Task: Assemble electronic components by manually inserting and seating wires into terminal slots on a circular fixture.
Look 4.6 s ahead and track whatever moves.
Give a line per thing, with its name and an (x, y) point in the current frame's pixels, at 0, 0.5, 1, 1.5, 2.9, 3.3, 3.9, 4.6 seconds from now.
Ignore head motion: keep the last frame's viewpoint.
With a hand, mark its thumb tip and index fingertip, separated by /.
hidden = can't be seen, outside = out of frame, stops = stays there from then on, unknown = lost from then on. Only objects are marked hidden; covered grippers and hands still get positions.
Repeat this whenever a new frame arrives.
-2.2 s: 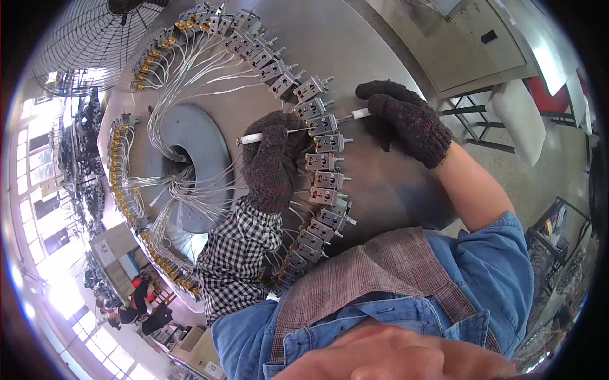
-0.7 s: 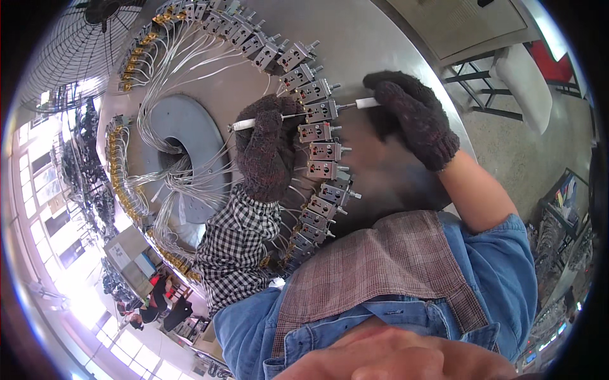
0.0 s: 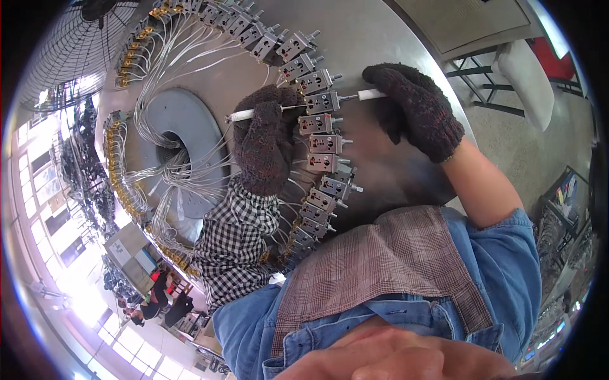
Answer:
white-handled screwdriver with metal end cap: (255, 113) (255, 114) (256, 114) (256, 115) (255, 125) stops
white-handled screwdriver: (369, 94) (370, 91) (370, 91) (369, 92) (374, 115) (373, 118) stops
left hand: (267, 105)/(271, 90) (262, 106)/(275, 92) (266, 105)/(273, 91) (265, 107)/(274, 91) (263, 119)/(272, 100) stops
right hand: (385, 75)/(370, 79) (387, 71)/(371, 73) (388, 74)/(371, 72) (381, 72)/(370, 76) (392, 113)/(381, 96) (388, 116)/(378, 99) (391, 114)/(378, 106) (385, 104)/(374, 107)

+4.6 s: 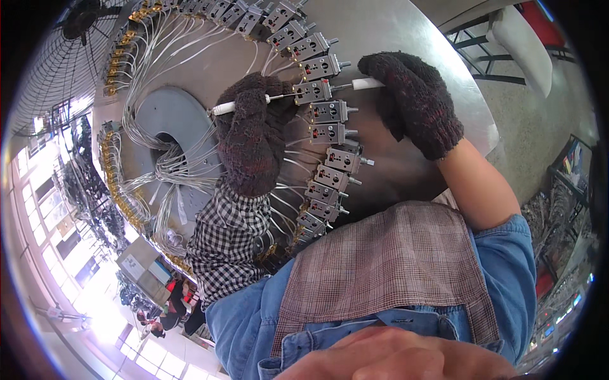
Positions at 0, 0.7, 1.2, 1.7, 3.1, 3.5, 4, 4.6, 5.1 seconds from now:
white-handled screwdriver with metal end cap: (240, 104) (241, 105) (242, 106) (243, 106) (252, 118) (253, 118) (254, 116) stops
white-handled screwdriver: (364, 84) (368, 83) (367, 83) (367, 85) (381, 115) stops
left hand: (244, 96)/(258, 78) (248, 94)/(257, 76) (243, 97)/(260, 79) (248, 96)/(259, 78) (252, 109)/(270, 97) (251, 111)/(268, 94) (258, 110)/(273, 93) (256, 109)/(274, 96) (267, 110)/(278, 91)
right hand: (379, 64)/(368, 72) (387, 69)/(371, 66) (389, 68)/(371, 59) (384, 66)/(371, 73) (401, 112)/(388, 91) (395, 112)/(383, 98) (401, 101)/(385, 90) (399, 103)/(382, 92) (397, 99)/(382, 102)

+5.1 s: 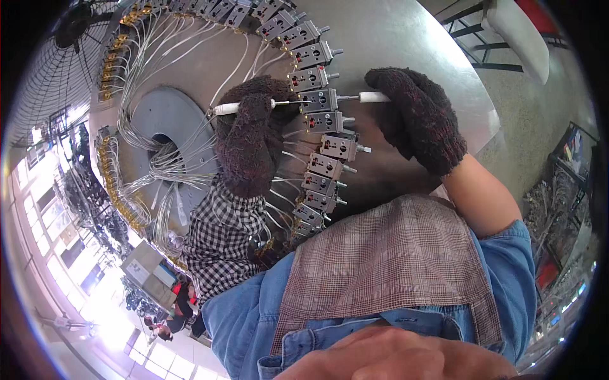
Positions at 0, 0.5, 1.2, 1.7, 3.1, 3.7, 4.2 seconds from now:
white-handled screwdriver with metal end cap: (244, 106) (241, 111) (249, 128) stops
white-handled screwdriver: (371, 97) (371, 97) (376, 124) (376, 122) (374, 119) stops
left hand: (253, 101)/(264, 81) (250, 104)/(261, 85) (258, 119)/(272, 111) (255, 121)/(271, 109) (255, 122)/(270, 109) (262, 122)/(276, 109) (253, 123)/(269, 109)
right hand: (388, 80)/(374, 85) (394, 85)/(376, 76) (395, 113)/(383, 97) (397, 117)/(385, 94) (398, 101)/(379, 96) (388, 106)/(376, 115) (394, 101)/(376, 101)

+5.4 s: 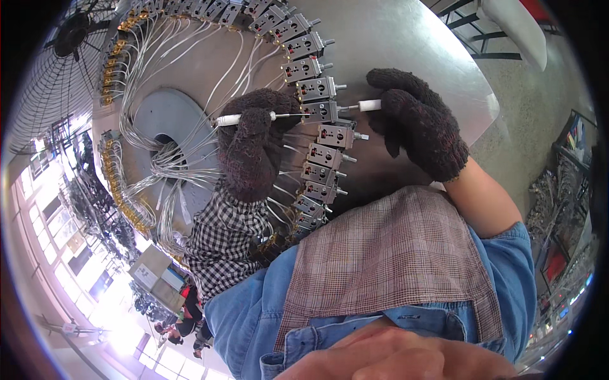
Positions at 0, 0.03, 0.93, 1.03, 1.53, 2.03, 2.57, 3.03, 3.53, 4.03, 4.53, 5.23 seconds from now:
white-handled screwdriver with metal end cap: (246, 119) (247, 119) (246, 131) (252, 137) (261, 124) (247, 92) (256, 97) (261, 97) (257, 102) (253, 102) (250, 102) (248, 102)
white-handled screwdriver: (370, 105) (371, 106) (396, 118) (402, 129) (395, 134) (374, 88) (386, 95) (388, 93) (384, 90) (380, 92) (378, 92) (375, 91)
left hand: (247, 116)/(264, 98) (248, 115)/(264, 97) (251, 125)/(268, 106) (256, 131)/(275, 115) (266, 118)/(289, 106) (250, 86)/(276, 72) (264, 85)/(287, 78) (266, 87)/(289, 82) (267, 89)/(286, 82) (257, 88)/(283, 82) stops
right hand: (391, 93)/(373, 81) (391, 93)/(374, 80) (416, 110)/(402, 91) (422, 125)/(410, 101) (413, 137)/(407, 108) (393, 87)/(386, 66) (404, 91)/(400, 68) (408, 81)/(400, 62) (402, 83)/(390, 68) (401, 84)/(390, 67) (396, 86)/(388, 64) (392, 78)/(383, 68)

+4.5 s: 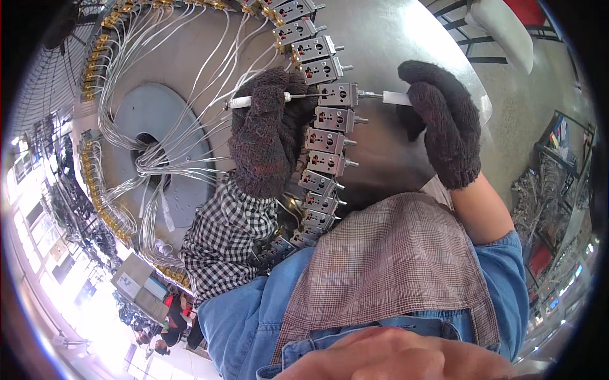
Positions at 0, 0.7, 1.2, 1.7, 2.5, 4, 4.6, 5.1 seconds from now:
white-handled screwdriver with metal end cap: (260, 100) (259, 100) (259, 112) (273, 119) (266, 115) (262, 111) stops
white-handled screwdriver: (395, 98) (394, 96) (409, 120) (405, 135) (399, 131) (392, 124) stops
left hand: (272, 85)/(295, 78) (270, 87)/(297, 78) (272, 100)/(295, 86) (282, 108)/(305, 96) (276, 101)/(288, 90) stops
right hand: (415, 93)/(405, 70) (414, 85)/(402, 73) (429, 123)/(424, 92) (423, 139)/(419, 107) (414, 140)/(417, 104) (397, 138)/(402, 110) (414, 127)/(403, 99) (408, 124)/(398, 108)

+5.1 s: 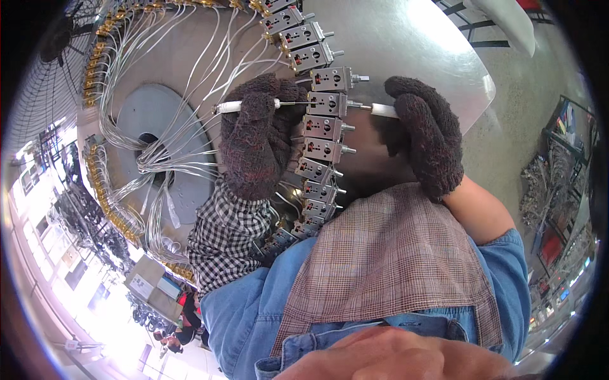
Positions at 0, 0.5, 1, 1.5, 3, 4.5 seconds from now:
white-handled screwdriver with metal end cap: (248, 105) (249, 111) (247, 126) (244, 122) (244, 110) (247, 114)
white-handled screwdriver: (383, 110) (389, 113) (384, 136) (377, 135) (379, 123) (379, 126)
left hand: (258, 97)/(276, 82) (256, 103)/(278, 88) (255, 120)/(271, 99) (251, 115)/(273, 96) (246, 105)/(268, 83) (256, 104)/(270, 88)
right hand: (401, 109)/(390, 94) (410, 116)/(404, 82) (403, 140)/(399, 105) (383, 163)/(385, 126) (396, 131)/(395, 96) (396, 135)/(387, 109)

